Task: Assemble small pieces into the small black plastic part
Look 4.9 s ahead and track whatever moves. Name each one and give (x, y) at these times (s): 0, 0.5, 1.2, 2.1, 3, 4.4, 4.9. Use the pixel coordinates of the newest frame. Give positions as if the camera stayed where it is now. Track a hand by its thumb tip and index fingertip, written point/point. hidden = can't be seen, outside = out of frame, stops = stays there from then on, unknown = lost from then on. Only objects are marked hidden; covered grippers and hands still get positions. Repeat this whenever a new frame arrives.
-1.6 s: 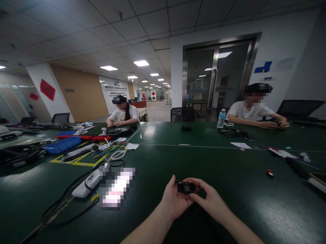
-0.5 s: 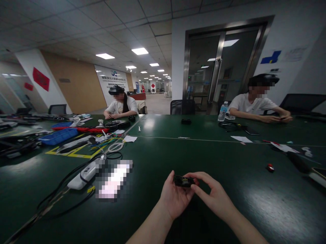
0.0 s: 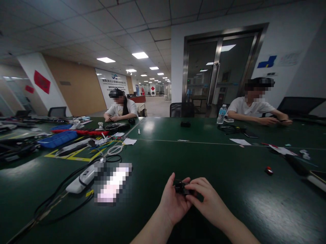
small gray insert piece: (186, 191) (186, 192) (195, 177) (214, 169) (206, 169) hidden hidden
right hand: (190, 196)/(183, 190) (189, 197)/(183, 192) (198, 181)/(196, 174) (218, 168)/(213, 163) (209, 173)/(208, 166) (186, 198)/(179, 192) (186, 199)/(179, 192)

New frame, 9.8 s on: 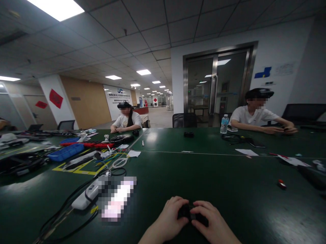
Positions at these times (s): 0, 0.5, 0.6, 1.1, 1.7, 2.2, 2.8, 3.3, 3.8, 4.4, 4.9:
small gray insert piece: (193, 216) (193, 217) (193, 214) (193, 214) (193, 214) (193, 214) (192, 215) (192, 215) (196, 204) (216, 189) (220, 190)
right hand: (195, 223)/(190, 214) (196, 225)/(190, 209) (196, 224)/(190, 209) (196, 223)/(190, 208) (196, 224)/(190, 209) (196, 223)/(190, 209) (195, 221)/(188, 212) (194, 222)/(189, 211) (199, 208)/(196, 201) (218, 194)/(218, 185) (224, 189)/(220, 183)

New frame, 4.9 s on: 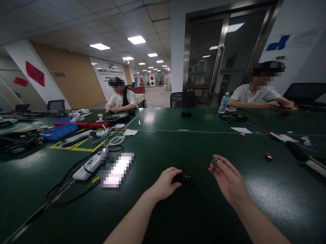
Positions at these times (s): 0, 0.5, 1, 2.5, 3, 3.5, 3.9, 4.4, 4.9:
small gray insert piece: (214, 162) (206, 162) (187, 179) stops
right hand: (218, 161)/(215, 156) (207, 165)/(206, 158) (190, 183)/(185, 176) (188, 187)/(183, 179) (191, 188)/(184, 177) (190, 188)/(184, 181) (189, 187)/(184, 179) (189, 187)/(185, 178) (189, 186)/(186, 175)

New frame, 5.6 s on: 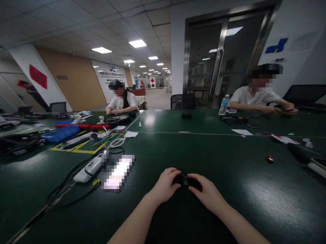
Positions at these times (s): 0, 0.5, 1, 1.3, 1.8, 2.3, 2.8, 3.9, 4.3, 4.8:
small gray insert piece: (185, 182) (186, 181) (185, 182) (186, 182) (186, 183) (186, 183) (187, 184) (191, 177) (198, 170) (204, 166)
right hand: (191, 188)/(187, 176) (190, 189)/(186, 177) (190, 187)/(186, 178) (190, 188)/(186, 178) (190, 188)/(186, 178) (189, 188)/(185, 181) (189, 189)/(185, 183) (193, 180)/(191, 175) (199, 174)/(197, 167) (207, 167)/(204, 163)

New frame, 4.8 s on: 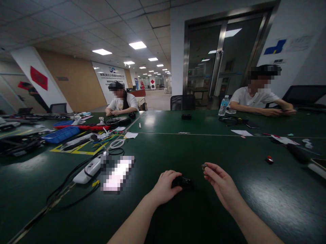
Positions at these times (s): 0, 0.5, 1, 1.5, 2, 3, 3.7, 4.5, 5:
small gray insert piece: (204, 167) (207, 165) (209, 164) (203, 165) (187, 182) stops
right hand: (206, 168)/(204, 164) (210, 165)/(208, 163) (212, 164)/(210, 162) (206, 168)/(205, 163) (189, 187)/(185, 180) (189, 190)/(184, 182) (189, 190)/(184, 182) (190, 190)/(185, 182) (190, 190)/(187, 179)

